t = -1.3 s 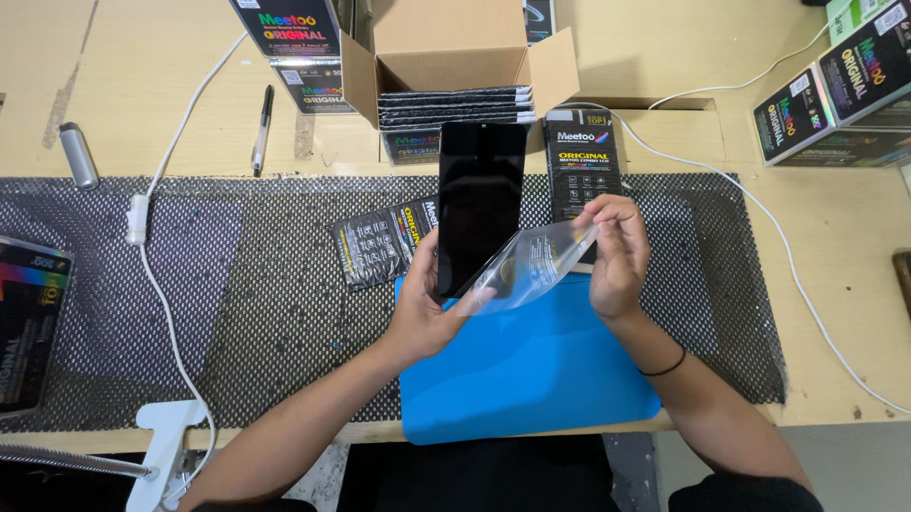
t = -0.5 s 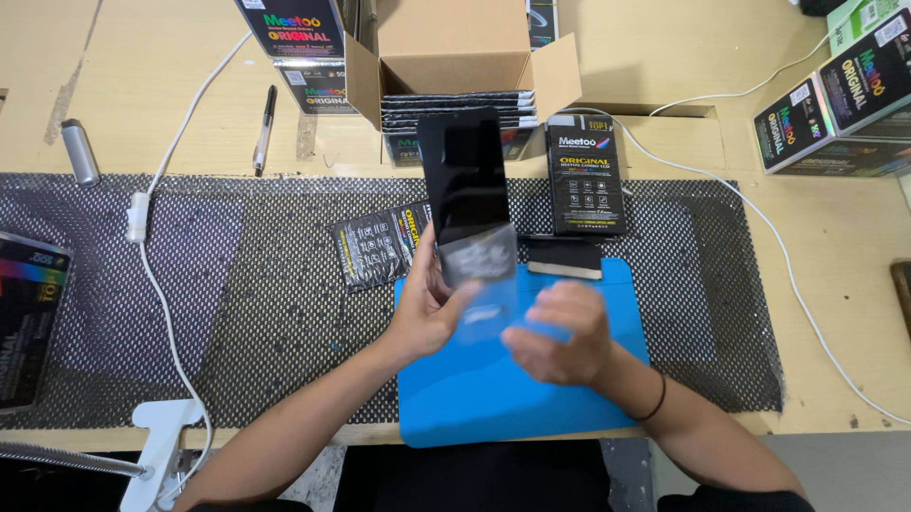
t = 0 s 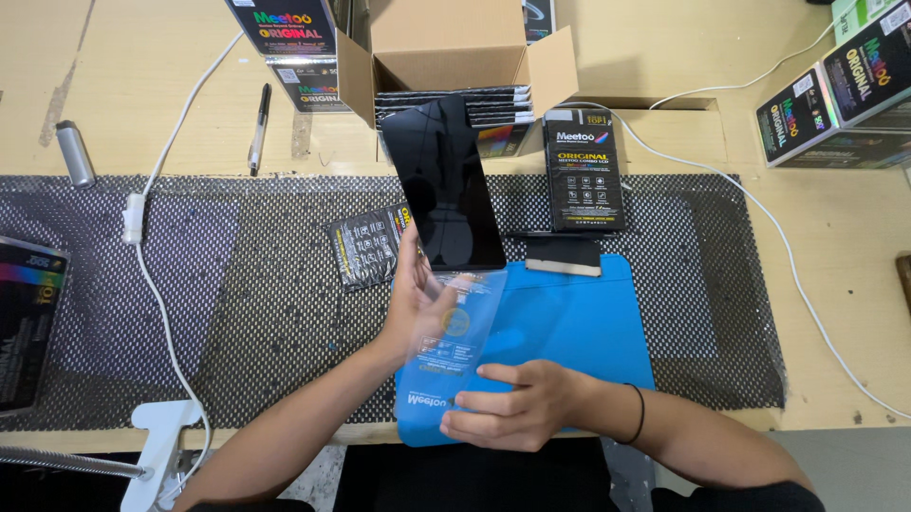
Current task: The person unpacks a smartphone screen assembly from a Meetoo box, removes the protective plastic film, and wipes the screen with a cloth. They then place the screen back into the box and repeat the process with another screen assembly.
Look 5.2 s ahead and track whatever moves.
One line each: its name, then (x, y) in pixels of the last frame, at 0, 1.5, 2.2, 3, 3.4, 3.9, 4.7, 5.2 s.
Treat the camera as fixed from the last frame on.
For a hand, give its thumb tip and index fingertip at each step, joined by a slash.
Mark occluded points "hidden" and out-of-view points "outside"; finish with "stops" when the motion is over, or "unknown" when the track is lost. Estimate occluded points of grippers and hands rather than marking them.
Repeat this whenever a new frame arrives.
smartphone screen assembly: (443, 186) (507, 235) (515, 254) (492, 333) stops
clear printed protective film: (450, 348) (535, 258) (515, 254) (492, 333) stops
black squeegee with felt edge: (562, 256) (562, 256) (562, 256) (562, 256) (544, 257) (526, 270) (489, 382) (483, 401)
left hand: (462, 277)/(417, 213) (489, 313)/(487, 241) (503, 324)/(502, 263) (473, 287)/(467, 270) (485, 280)/(478, 260) (498, 279)/(496, 266) (502, 298)/(492, 283) (514, 269)/(498, 268)
right hand: (454, 430)/(446, 428) (603, 221)/(599, 221) (547, 231)/(543, 199) (536, 269)/(547, 259) (557, 275)/(578, 243) (562, 271)/(571, 248) (523, 407)/(500, 399) (515, 423)/(490, 412)

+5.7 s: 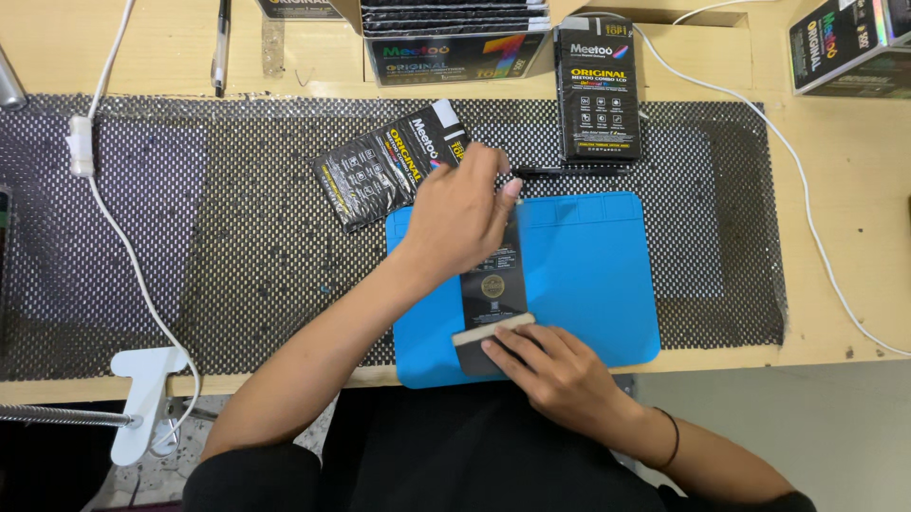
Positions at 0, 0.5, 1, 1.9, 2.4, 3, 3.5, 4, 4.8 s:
smartphone screen assembly: (492, 277) (487, 276) (486, 272) (487, 270) (491, 274) (491, 274) (492, 272) (490, 272) (466, 247)
black squeegee with felt edge: (492, 344) (487, 209) (493, 217) (508, 202) (523, 200) (509, 199) (572, 176) (609, 176) (609, 176)
left hand: (515, 185)/(503, 173) (483, 190)/(470, 178) (463, 185)/(442, 204) (463, 189)/(442, 208) (465, 196)/(442, 212) (466, 195)/(445, 208) (469, 216)/(450, 212) (474, 219)/(440, 239) (442, 161)/(429, 219)
right hand: (511, 351)/(488, 341) (502, 226)/(477, 214) (513, 208)/(508, 194) (519, 213)/(528, 193) (519, 205)/(516, 192) (512, 214)/(507, 195) (533, 197)/(567, 215) (506, 241)/(522, 239) (496, 251)/(493, 207)

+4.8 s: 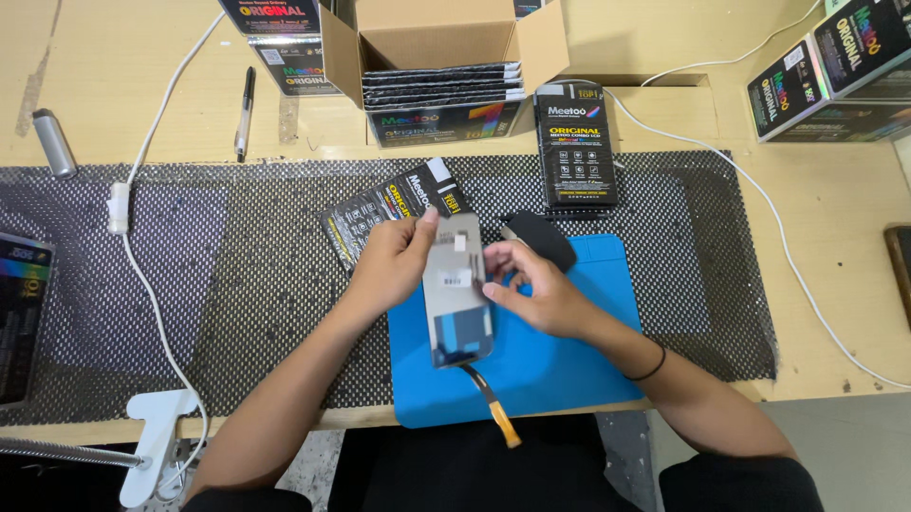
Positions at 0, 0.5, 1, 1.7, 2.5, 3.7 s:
smartphone screen assembly: (457, 290) (494, 211) (514, 202) (515, 204) (520, 203) (601, 143)
left hand: (433, 214)/(423, 266) (501, 274)/(498, 247) (511, 302)/(517, 294) (490, 292)/(514, 317) (512, 293)/(516, 287) (523, 327)/(531, 293)
right hand: (485, 293)/(482, 253) (508, 265)/(502, 268) (524, 247)/(513, 253) (522, 246)/(512, 253) (514, 260)/(514, 268) (607, 171)/(595, 183)

